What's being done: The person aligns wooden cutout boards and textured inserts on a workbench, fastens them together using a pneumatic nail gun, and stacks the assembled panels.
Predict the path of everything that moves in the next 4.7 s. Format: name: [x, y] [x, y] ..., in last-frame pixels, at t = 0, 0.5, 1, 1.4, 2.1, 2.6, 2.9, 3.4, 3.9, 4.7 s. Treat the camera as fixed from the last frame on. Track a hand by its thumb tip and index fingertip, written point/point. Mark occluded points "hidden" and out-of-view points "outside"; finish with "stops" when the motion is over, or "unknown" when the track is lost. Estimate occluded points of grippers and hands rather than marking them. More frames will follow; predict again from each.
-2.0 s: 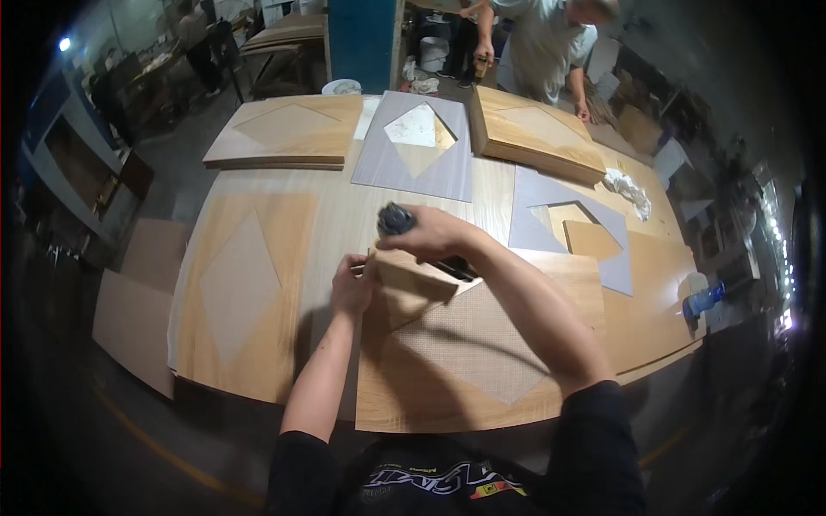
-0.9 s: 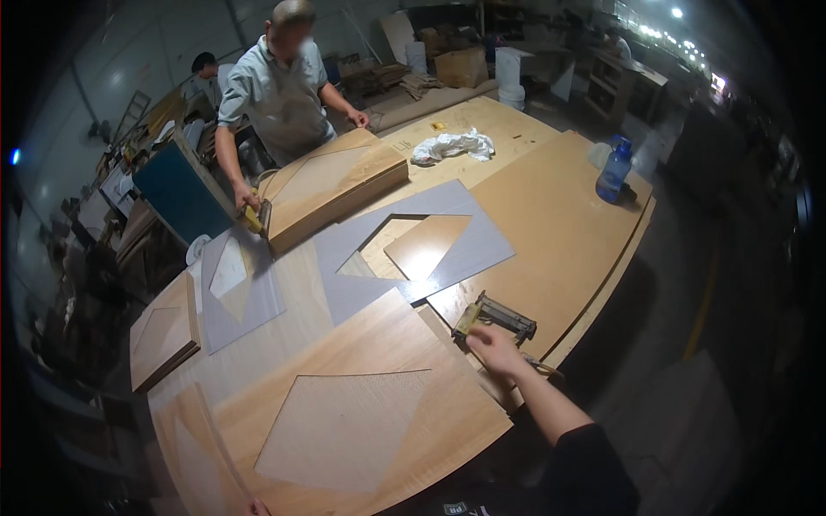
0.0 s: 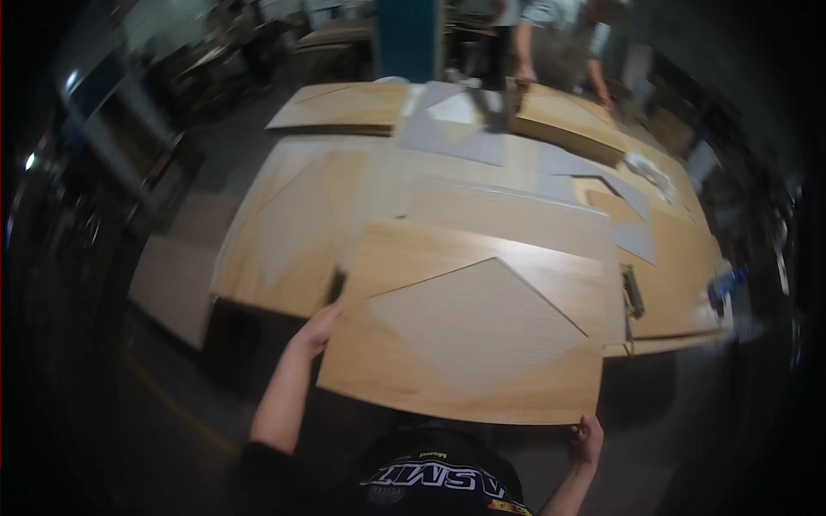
wooden panel with textured diamond insert: [471, 322] [373, 297] [235, 291] [274, 229] [280, 229] [282, 229] stops
left hand: [347, 298]/[362, 304] [260, 355]/[275, 350] [199, 377]/[205, 382] [260, 319]/[270, 325] [233, 323]/[226, 291] [232, 318]/[225, 286] [236, 312]/[226, 282] [394, 314]/[399, 299] [555, 278]/[554, 255] [560, 282]/[560, 264]
right hand: [587, 417]/[583, 411] [543, 321]/[528, 307] [321, 254]/[320, 262] [329, 255]/[351, 245] [319, 339]/[316, 300] [322, 333]/[320, 295] [312, 366]/[319, 335] [449, 433]/[464, 416] [603, 403]/[610, 394] [574, 246]/[567, 216]

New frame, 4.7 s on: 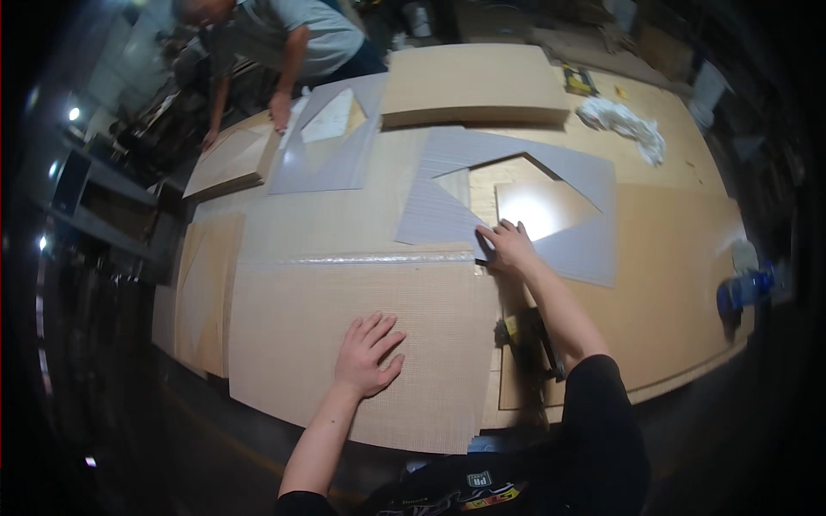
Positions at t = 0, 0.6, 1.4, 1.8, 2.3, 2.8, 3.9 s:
diamond-cutout wooden board with grey back: [514, 200] [587, 31] [317, 321] [325, 346] [334, 333] [354, 332] [338, 339]
left hand: [400, 357]/[401, 335] [456, 365]/[436, 297] [295, 413]/[296, 384] [300, 424]/[310, 396] [304, 419]/[316, 387] [317, 422]/[321, 389] [252, 398]/[245, 381]
right hand: [491, 267]/[479, 226] [612, 309]/[623, 139] outside/[462, 492] [445, 416]/[477, 394] [454, 405]/[485, 380] [475, 399]/[500, 375] [486, 448]/[495, 430]

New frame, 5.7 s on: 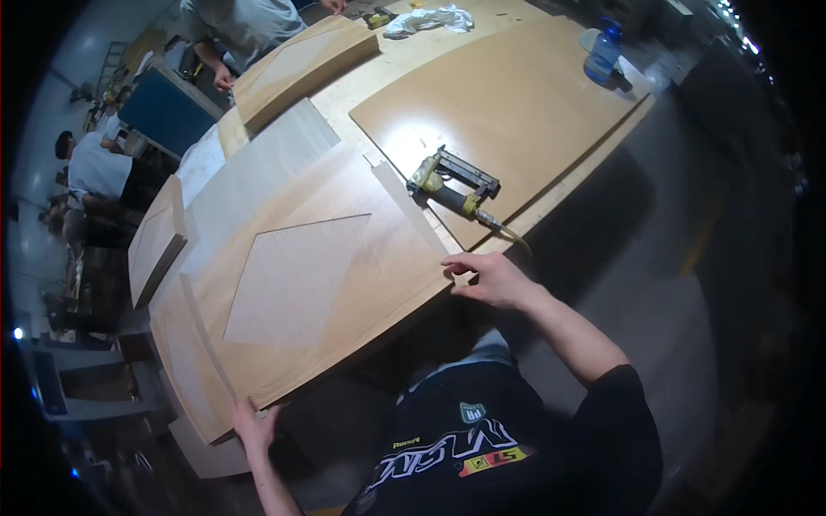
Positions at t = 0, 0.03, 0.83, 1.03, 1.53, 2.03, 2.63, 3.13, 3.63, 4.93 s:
yellow and black pneumatic nail gun: [452, 186] [452, 186] [492, 187] [520, 216] [476, 270] [476, 273] [476, 302] [288, 387] [236, 415] [379, 168]
diamond-cutout wooden board with grey back: [297, 277] [293, 279] [295, 282] [291, 282] [296, 285] [291, 286] [286, 287] [257, 318] [242, 332] [312, 278]
left hand: [272, 408]/[242, 394] [281, 406]/[246, 388] [444, 291]/[444, 274] [438, 291]/[427, 267] [445, 289]/[425, 263] unknown
right hand: [456, 286]/[451, 265] [458, 288]/[449, 263] [484, 187]/[487, 152] [529, 228]/[505, 185] [494, 292]/[462, 260] [494, 295]/[461, 258] [490, 328]/[454, 274] [310, 409]/[284, 364] [252, 427]/[241, 400] [369, 184]/[370, 156]

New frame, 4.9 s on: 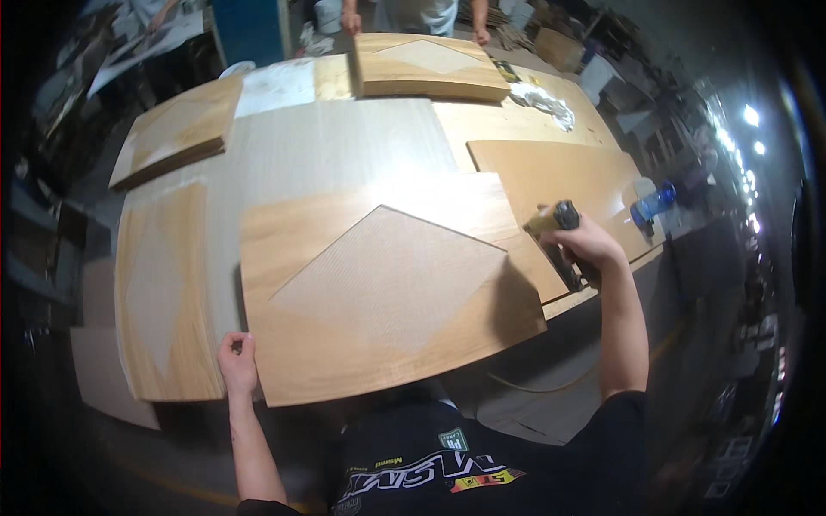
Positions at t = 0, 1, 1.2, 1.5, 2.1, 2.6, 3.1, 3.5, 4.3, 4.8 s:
yellow and black pneumatic nail gun: [558, 232] [530, 173] [539, 145] [462, 46] [237, 195] [243, 193] [242, 196] [241, 197] [554, 229] hidden
diamond-cutout wooden board with grey back: [387, 277] [381, 295] [379, 300] [388, 290] [369, 281] [368, 283] [368, 283] [367, 285] [393, 277] [387, 274]
left hand: [252, 336]/[252, 341] [231, 292]/[231, 296] [229, 294]/[230, 298] [250, 281]/[249, 283] [256, 281]/[255, 286] [256, 278]/[255, 283] [258, 277]/[257, 282] [256, 276]/[255, 282] [243, 211]/[243, 224] [257, 335]/[255, 334]
right hand: [547, 239]/[541, 214] [521, 176]/[513, 163] [523, 154]/[512, 128] [468, 81]/[432, 43] [233, 202]/[247, 201] [237, 196]/[250, 198] [238, 199]/[251, 200] [236, 200]/[250, 201] [540, 242]/[545, 208] [520, 234]/[522, 224]

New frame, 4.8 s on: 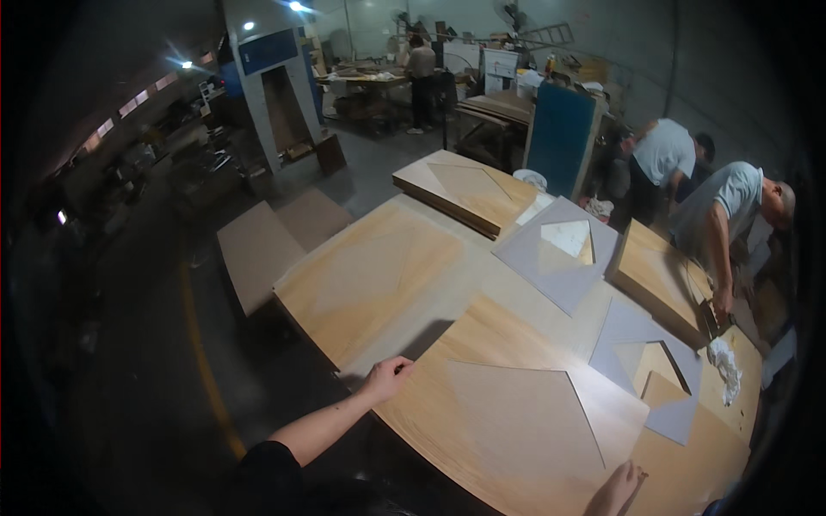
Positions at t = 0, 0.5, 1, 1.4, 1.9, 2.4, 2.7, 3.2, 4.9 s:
diamond-cutout wooden board with grey back: [523, 419] [505, 416] [445, 447] [352, 329] [331, 284] [367, 274] stops
left hand: [413, 367]/[411, 365] [411, 358]/[406, 361] [370, 373]/[375, 373] [267, 323]/[278, 323] [269, 316]/[272, 321] [294, 347]/[289, 357] [327, 367]/[332, 371] [559, 463]/[568, 454] unknown
right hand: [622, 469]/[631, 463] [595, 488]/[602, 489] outside [453, 431]/[452, 421] [386, 310]/[398, 311] [369, 346]/[399, 344] [336, 403]/[349, 393] outside unknown

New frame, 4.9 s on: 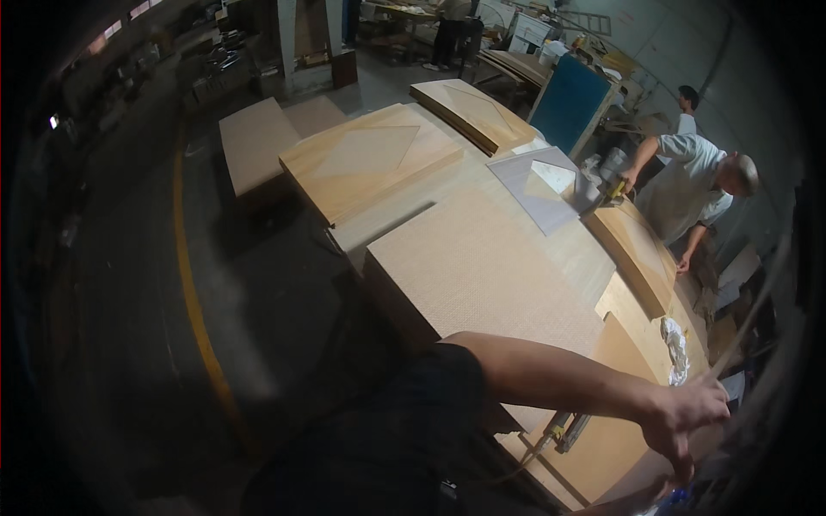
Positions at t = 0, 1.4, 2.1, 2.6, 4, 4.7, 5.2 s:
diamond-cutout wooden board with grey back: [729, 381] [496, 311] [495, 302] [495, 300] [496, 290] [489, 283] [494, 288]
left hand: [668, 478]/[716, 421] [419, 326]/[463, 312] [423, 327]/[463, 311] [428, 335]/[465, 311] [382, 252]/[382, 236] [383, 226]/[381, 222] [379, 238]/[381, 231]
right hand: [650, 462]/[671, 442] [545, 401]/[568, 396] [552, 390]/[570, 391] [551, 388]/[569, 388] [518, 427]/[520, 427] [529, 415]/[530, 413] [518, 425]/[522, 428]

